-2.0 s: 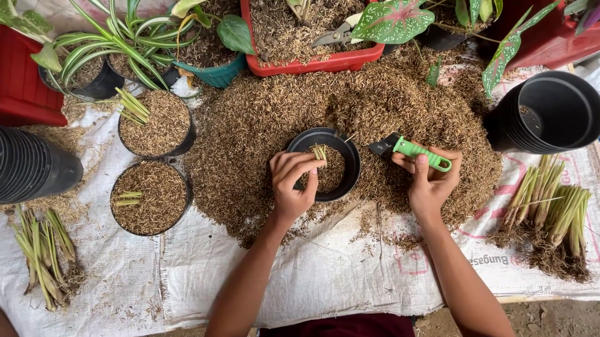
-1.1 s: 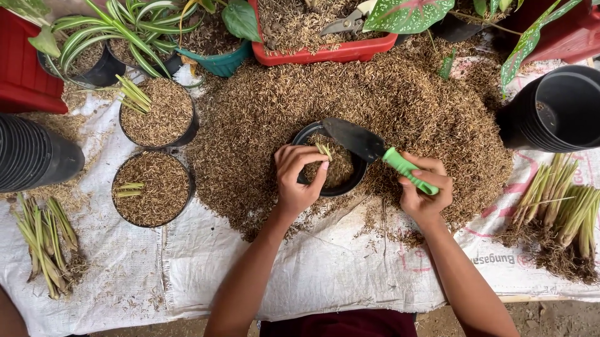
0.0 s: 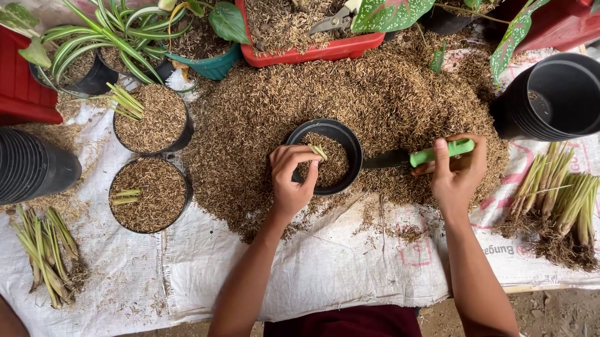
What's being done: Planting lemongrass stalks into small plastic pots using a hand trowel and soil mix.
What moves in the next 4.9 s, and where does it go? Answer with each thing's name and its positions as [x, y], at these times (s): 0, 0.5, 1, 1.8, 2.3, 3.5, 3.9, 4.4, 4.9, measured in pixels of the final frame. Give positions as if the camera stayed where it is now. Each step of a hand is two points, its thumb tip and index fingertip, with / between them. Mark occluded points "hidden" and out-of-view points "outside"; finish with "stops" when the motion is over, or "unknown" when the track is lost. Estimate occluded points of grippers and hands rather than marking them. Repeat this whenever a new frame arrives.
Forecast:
hand trowel with green handle: [411, 159] [403, 143] [393, 139] [389, 134] [391, 131] [384, 144] [361, 145] [373, 152] [368, 166]
small bunch of lemongrass stalks: [318, 152] [311, 156] [320, 146] [320, 146] [320, 146] [311, 160] [313, 164] [310, 159] [310, 158]
left hand: [313, 160]/[320, 160] [315, 160]/[320, 159] [312, 157]/[312, 152] [287, 169]/[282, 146] [288, 154]/[275, 141] [328, 148]/[331, 140] [324, 152]/[326, 141] [320, 155]/[324, 142] [317, 155]/[322, 142]
right hand: [445, 139]/[453, 137] [425, 141]/[440, 138] [413, 141]/[427, 138] [411, 137]/[426, 135] [413, 138]/[428, 134] [411, 157]/[426, 154] [380, 155]/[385, 147] [390, 144]/[394, 133] [375, 150]/[386, 139]

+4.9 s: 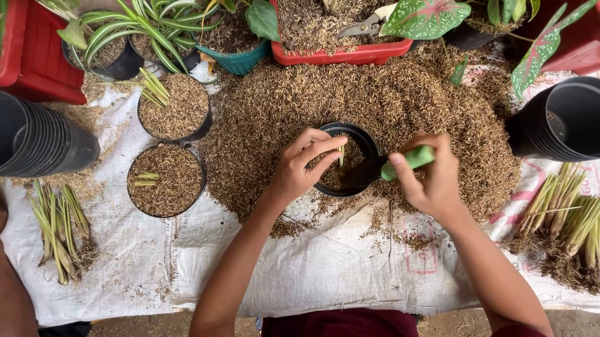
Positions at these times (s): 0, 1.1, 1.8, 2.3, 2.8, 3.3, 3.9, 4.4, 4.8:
hand trowel with green handle: [386, 169] [373, 130] [350, 136] [341, 141] [369, 140] [367, 146] [378, 149] [393, 156] [378, 142]
small bunch of lemongrass stalks: [341, 153] [347, 161] [361, 162] [353, 155] [345, 153] [337, 148] [342, 150] [342, 149] [349, 158]
left hand: [336, 155]/[343, 142] [343, 159]/[350, 152] [346, 168]/[347, 157] [330, 178]/[342, 160] [327, 166]/[339, 157] [325, 159]/[338, 150] [322, 157]/[334, 149] [320, 159]/[338, 152] [318, 171]/[342, 156]
right hand: [395, 154]/[407, 144] [403, 101]/[393, 127] [373, 117]/[375, 132] [350, 121]/[355, 141] [379, 116]/[371, 141] [400, 137]/[382, 159] [378, 128]/[372, 151] [404, 127]/[388, 153] [406, 119]/[405, 148]

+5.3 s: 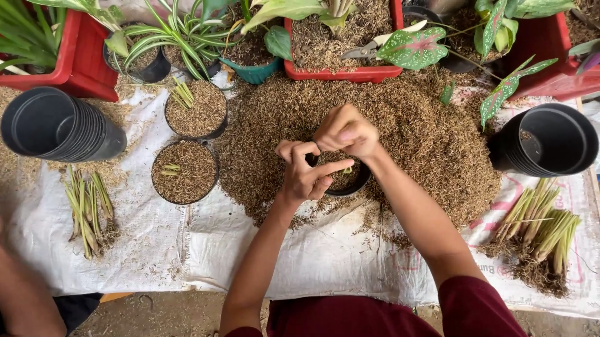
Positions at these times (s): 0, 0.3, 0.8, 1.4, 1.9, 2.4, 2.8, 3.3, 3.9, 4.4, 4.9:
hand trowel with green handle: [328, 147] [331, 143] [352, 142] [378, 156] [425, 164] [392, 151] [391, 144] [401, 152] [387, 143] [351, 143] [352, 145]
small bunch of lemongrass stalks: [347, 169] [346, 166] [345, 162] [343, 164] [346, 165] [344, 159] [338, 155] stops
left hand: [325, 181]/[344, 166] [320, 177]/[342, 165] [328, 164]/[343, 159] [349, 173]/[347, 160] [348, 168]/[349, 161] [349, 164]/[349, 154] [342, 163]/[338, 145] [342, 164]/[344, 148] [339, 162]/[340, 146] stops
right hand: [341, 136]/[353, 144] [345, 134]/[356, 142] [370, 125]/[370, 146] [386, 162]/[390, 157] [433, 181]/[436, 169] [393, 162]/[399, 152] [392, 157]/[398, 147] [406, 163]/[409, 154] [401, 135]/[396, 136] [360, 113]/[355, 136] [369, 131]/[364, 150]

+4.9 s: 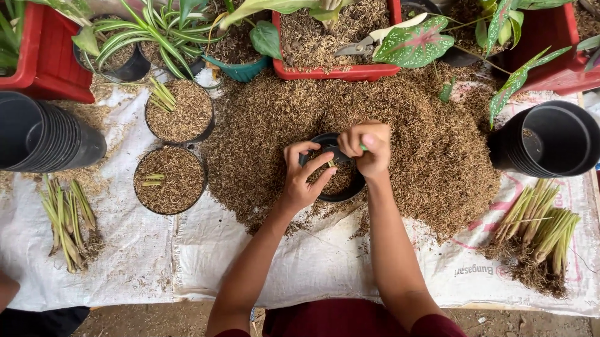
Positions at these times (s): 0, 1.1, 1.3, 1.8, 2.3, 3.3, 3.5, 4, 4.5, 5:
hand trowel with green handle: [349, 152] [355, 146] [362, 145] [362, 155] [365, 160] [362, 162] [386, 157] [403, 153] [368, 154] [366, 154]
left hand: [333, 168]/[333, 155] [339, 172]/[337, 169] [339, 173]/[337, 170] [339, 169]/[340, 164] [339, 179]/[342, 163] [334, 175]/[331, 167] [334, 175]/[332, 163] [337, 175]/[332, 139] [336, 171]/[336, 139] [338, 177]/[337, 168]
right hand: [368, 137]/[362, 156] [368, 134]/[363, 150] [384, 131]/[372, 151] [366, 118]/[356, 147] [360, 132]/[362, 153] [357, 148]/[359, 155] [388, 148]/[390, 148] [412, 182]/[402, 153] [365, 166]/[373, 144] [384, 128]/[375, 115]

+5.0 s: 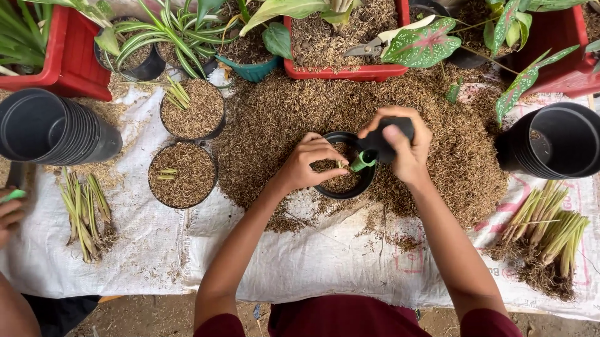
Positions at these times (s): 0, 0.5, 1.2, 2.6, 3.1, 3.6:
hand trowel with green handle: [371, 153] [365, 159] [370, 167] [355, 179] [343, 178] [335, 182]
small bunch of lemongrass stalks: [341, 165] [341, 163] [341, 157] [342, 152] [342, 148] [342, 147]
left hand: [344, 175]/[343, 166] [344, 172]/[339, 166] [343, 165]/[335, 161] [343, 163]/[342, 157] [342, 160]/[339, 155] [339, 161]/[340, 153]
right hand: [389, 127]/[381, 115] [407, 137]/[377, 145] [406, 149]/[377, 161] [388, 174]/[357, 181] [367, 174]/[339, 181] [361, 174]/[335, 177]

